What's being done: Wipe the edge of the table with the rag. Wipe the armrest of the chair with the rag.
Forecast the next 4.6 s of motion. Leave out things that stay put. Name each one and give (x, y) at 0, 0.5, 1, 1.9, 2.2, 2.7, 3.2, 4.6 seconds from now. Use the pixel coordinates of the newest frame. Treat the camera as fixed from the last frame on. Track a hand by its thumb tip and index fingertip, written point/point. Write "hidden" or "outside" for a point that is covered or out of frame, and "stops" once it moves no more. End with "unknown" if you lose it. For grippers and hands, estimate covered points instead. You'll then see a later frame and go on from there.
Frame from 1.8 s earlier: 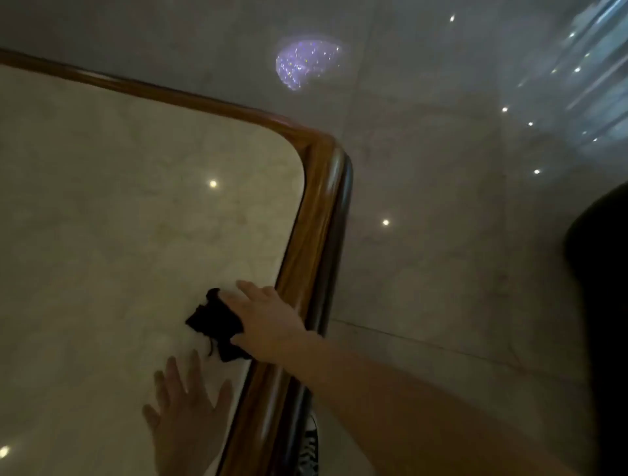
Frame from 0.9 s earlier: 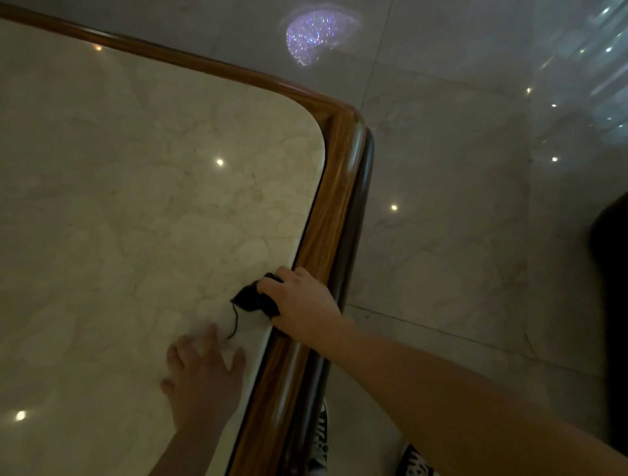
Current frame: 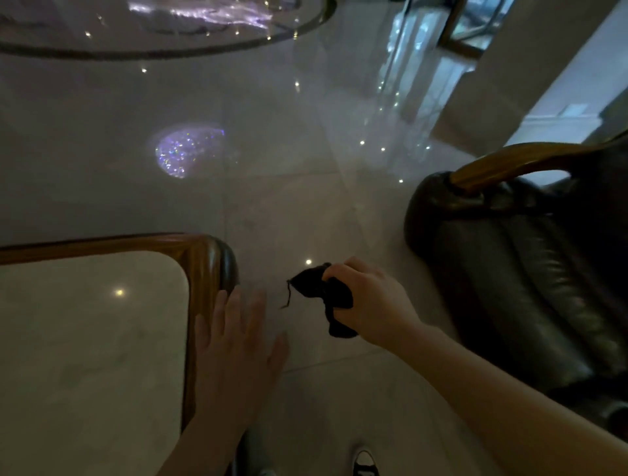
black rag: (328, 292) (506, 297) outside outside outside outside outside outside
left hand: (281, 332)/(258, 295) (453, 302)/(422, 251) outside outside outside outside outside outside
right hand: (332, 301)/(325, 279) (505, 305)/(503, 274) outside outside outside outside outside outside

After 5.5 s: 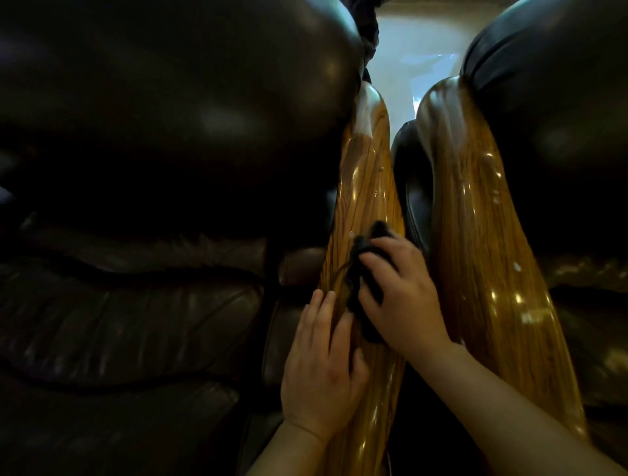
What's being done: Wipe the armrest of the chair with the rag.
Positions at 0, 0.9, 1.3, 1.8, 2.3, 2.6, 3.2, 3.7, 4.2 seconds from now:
black rag: (367, 278) (364, 273) (375, 262) (384, 232) (353, 166) (355, 171) (356, 146) (353, 164) (372, 211)
left hand: (354, 347)/(349, 312) (357, 311)/(346, 286) (358, 311)/(346, 269) (367, 242)/(354, 211) (371, 243)/(354, 208) (367, 250)/(356, 229) (366, 249)/(352, 220) (372, 256)/(360, 224) (378, 255)/(364, 242)
right hand: (363, 280)/(364, 253) (357, 274)/(354, 255) (373, 258)/(388, 222) (381, 234)/(399, 206) (344, 161)/(346, 133) (349, 163)/(344, 142) (351, 128)/(371, 118) (340, 162)/(356, 132) (364, 215)/(367, 183)

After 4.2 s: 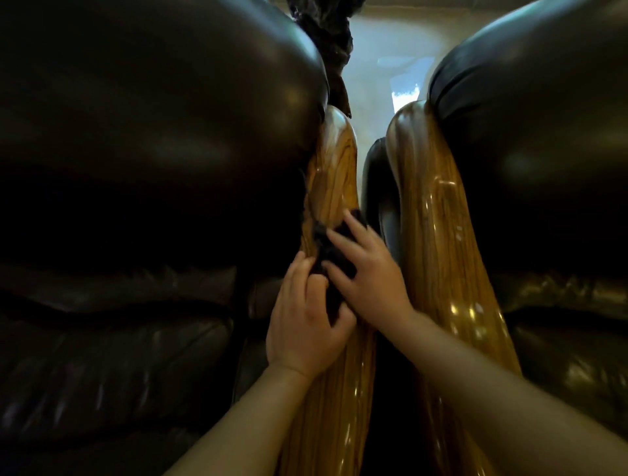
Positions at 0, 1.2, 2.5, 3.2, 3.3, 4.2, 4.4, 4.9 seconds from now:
black rag: (336, 255) (319, 314) (332, 301) (498, 464) (501, 470) (472, 357) (473, 333) (454, 293)
left hand: (341, 303)/(328, 287) (306, 441)/(284, 395) (313, 434)/(303, 392) (375, 389)/(362, 338) (379, 367)/(367, 315) (369, 290)/(340, 256) stops
right hand: (327, 260)/(330, 224) (308, 321)/(308, 285) (321, 308)/(334, 271) (497, 467)/(506, 423) (488, 472)/(500, 423) (456, 364)/(472, 314) (463, 331)/(480, 289) (439, 293)/(465, 252)

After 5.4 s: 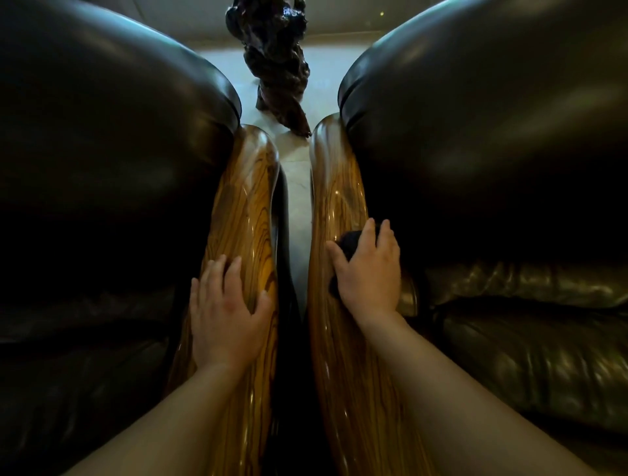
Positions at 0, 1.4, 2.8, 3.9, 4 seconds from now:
black rag: (348, 255) (349, 216) (320, 210) (345, 254) (344, 307)
left hand: (264, 289)/(237, 257) (274, 251)/(240, 221) (266, 251)/(239, 225) (265, 248)/(239, 222) (263, 258)/(239, 227)
right hand: (332, 243)/(372, 221) (330, 217)/(369, 190) (309, 229)/(305, 213) (324, 272)/(325, 246) (326, 348)/(320, 314)

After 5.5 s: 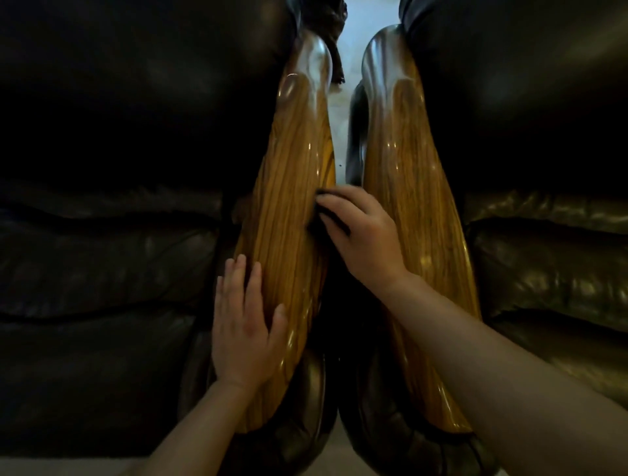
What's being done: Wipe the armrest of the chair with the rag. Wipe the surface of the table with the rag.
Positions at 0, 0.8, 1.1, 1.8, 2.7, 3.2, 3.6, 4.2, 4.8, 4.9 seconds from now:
black rag: (328, 222) (289, 154) (255, 253) (245, 331) hidden hidden hidden hidden hidden hidden
left hand: (279, 303)/(256, 264) (270, 306)/(248, 265) (250, 309)/(229, 267) (167, 450)/(134, 388) unknown
right hand: (326, 213)/(322, 195) (273, 175)/(277, 156) (244, 288)/(232, 258) (231, 332)/(212, 309) unknown

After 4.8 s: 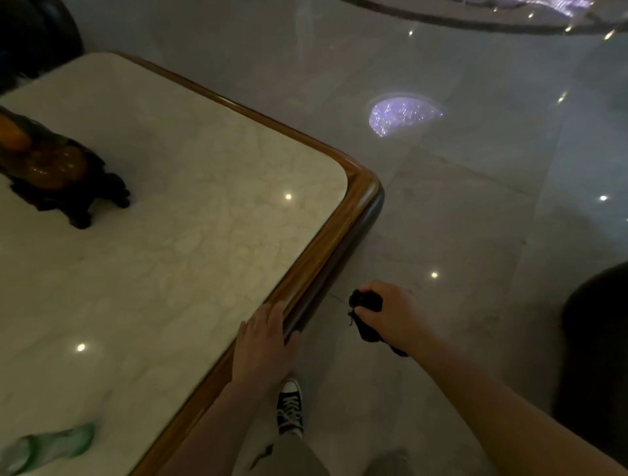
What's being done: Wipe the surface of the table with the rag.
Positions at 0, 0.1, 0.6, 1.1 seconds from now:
black rag: (367, 314) (340, 306) (271, 269) (258, 246)
left hand: (296, 328)/(278, 301) (277, 318)/(263, 294) (240, 296)/(228, 280) (245, 284)/(234, 273)
right hand: (358, 309)/(357, 302) (332, 301)/(332, 295) (265, 267)/(268, 259) (255, 254)/(256, 239)

